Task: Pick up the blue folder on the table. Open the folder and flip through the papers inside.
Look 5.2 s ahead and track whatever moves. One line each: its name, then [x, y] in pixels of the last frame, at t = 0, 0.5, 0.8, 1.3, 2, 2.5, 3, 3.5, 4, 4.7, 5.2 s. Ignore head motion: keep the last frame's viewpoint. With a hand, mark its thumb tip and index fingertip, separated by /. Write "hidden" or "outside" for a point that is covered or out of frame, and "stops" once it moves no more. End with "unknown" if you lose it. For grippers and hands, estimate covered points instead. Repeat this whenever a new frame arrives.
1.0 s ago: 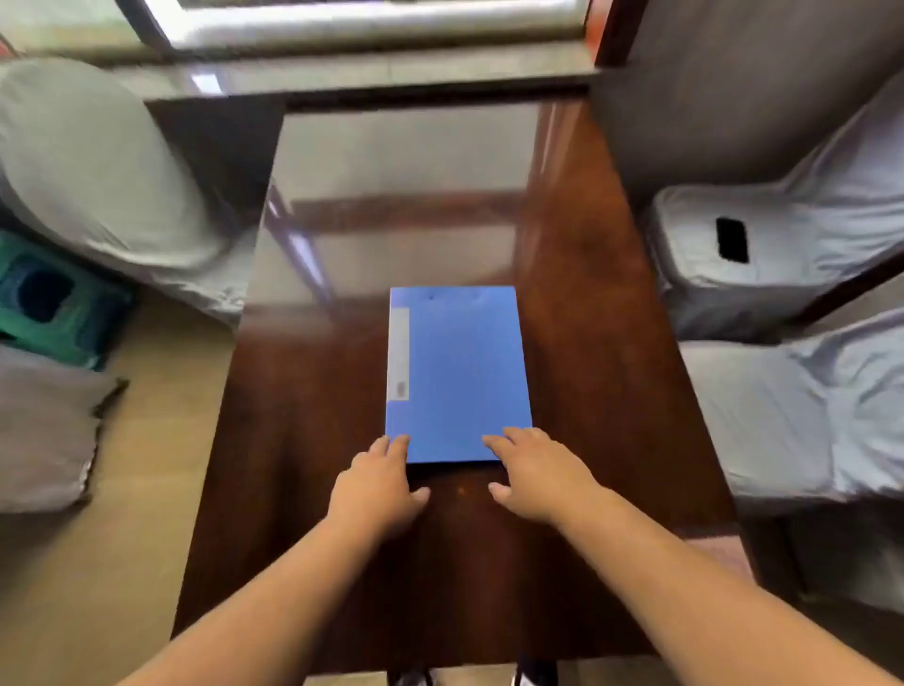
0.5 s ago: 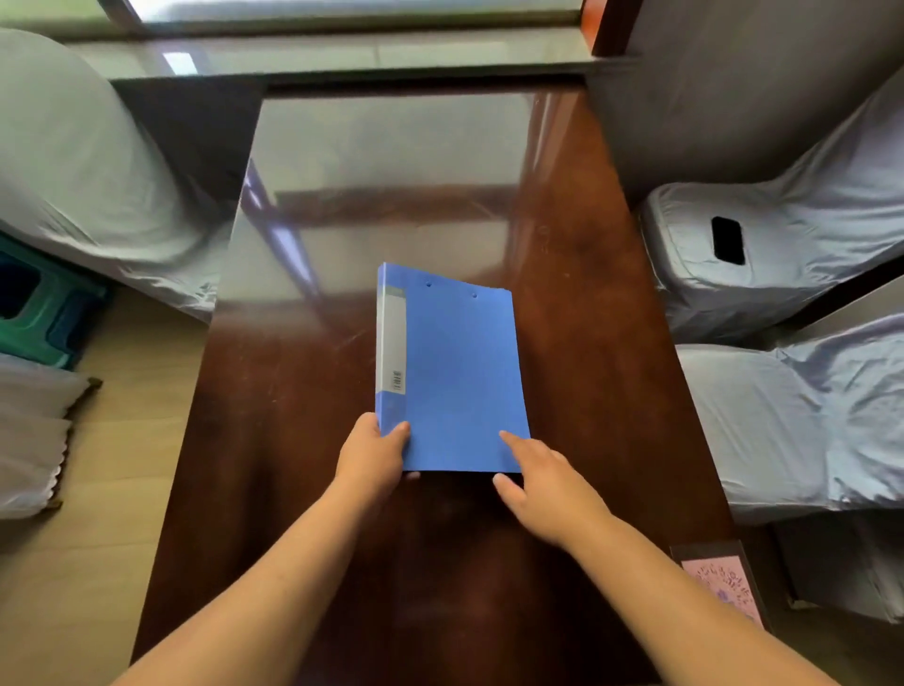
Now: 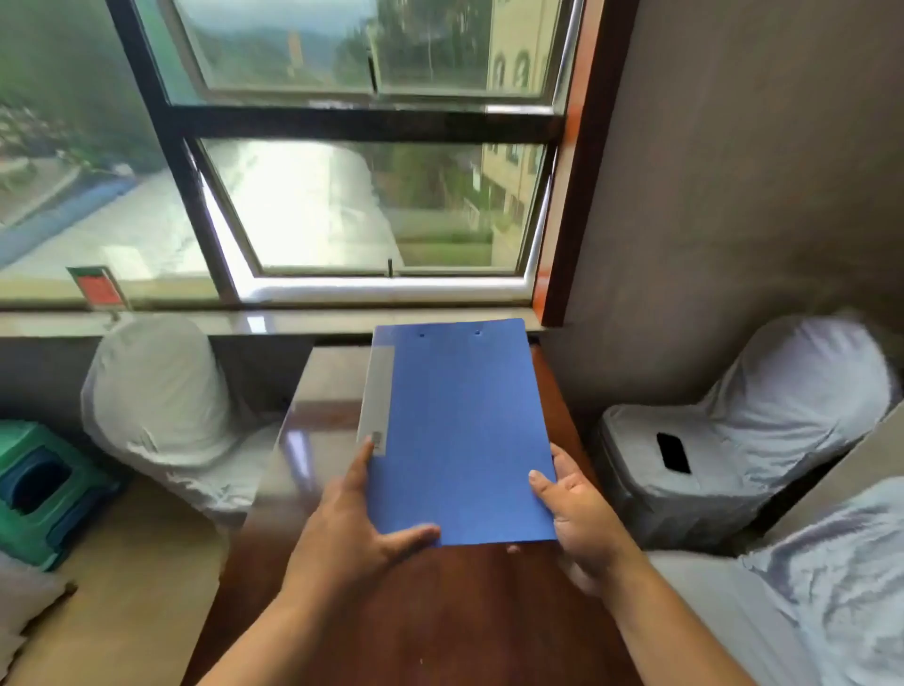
blue folder: [458, 431] [467, 384] [386, 356] [377, 352] [363, 316] [394, 302] [379, 295] [388, 288] [375, 286] [412, 266] [387, 260]
clipped paper menu pages: hidden hidden [493, 371] [500, 361] [478, 321] [482, 294] [415, 288] [437, 273] [404, 277] [427, 256] [415, 252]
left hand: [435, 532]/[365, 433] [422, 512]/[348, 380] [307, 413]/[330, 446] [306, 419]/[340, 489] [503, 447]/[452, 381] [327, 323]/[342, 365] [510, 435]/[466, 384] [351, 325]/[358, 358] [500, 420]/[468, 384] [283, 344]/[312, 376] [308, 380]/[316, 391]
right hand: [533, 477]/[518, 452] [567, 410]/[517, 414] [569, 424]/[558, 400] [572, 422]/[556, 404] [556, 383]/[527, 367] [614, 373]/[573, 365] [595, 360]/[553, 347] [617, 348]/[573, 345] [598, 337]/[552, 331] [633, 329]/[578, 323] [631, 316]/[582, 309]

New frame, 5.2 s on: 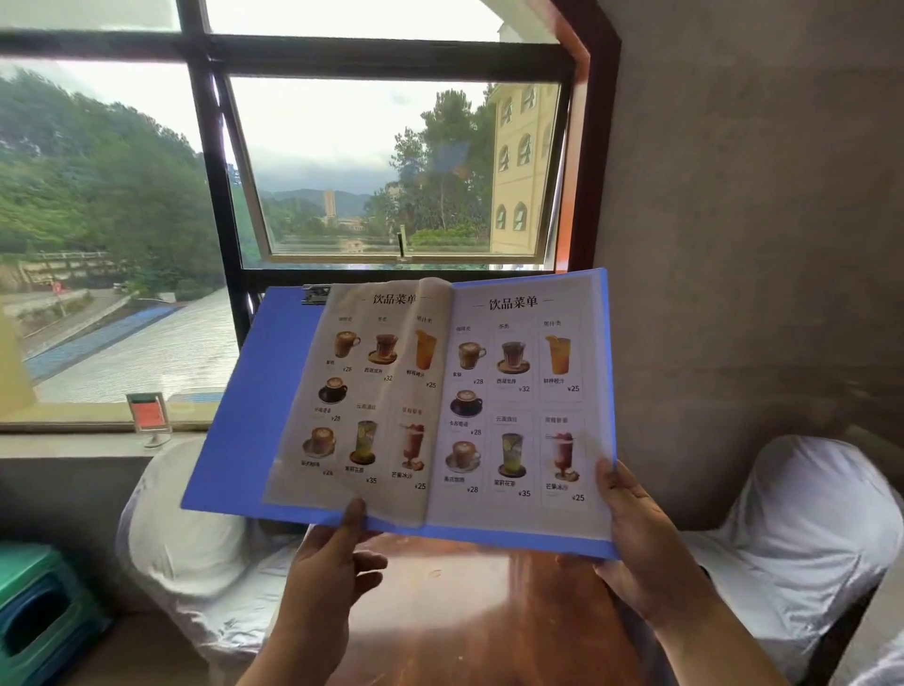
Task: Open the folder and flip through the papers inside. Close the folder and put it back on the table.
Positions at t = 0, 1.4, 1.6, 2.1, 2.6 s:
blue folder: [420, 409] [494, 584] outside outside outside
left hand: [358, 504]/[362, 513] outside/[418, 668] outside outside outside
right hand: [596, 455]/[565, 447] [571, 655]/[561, 652] outside outside outside

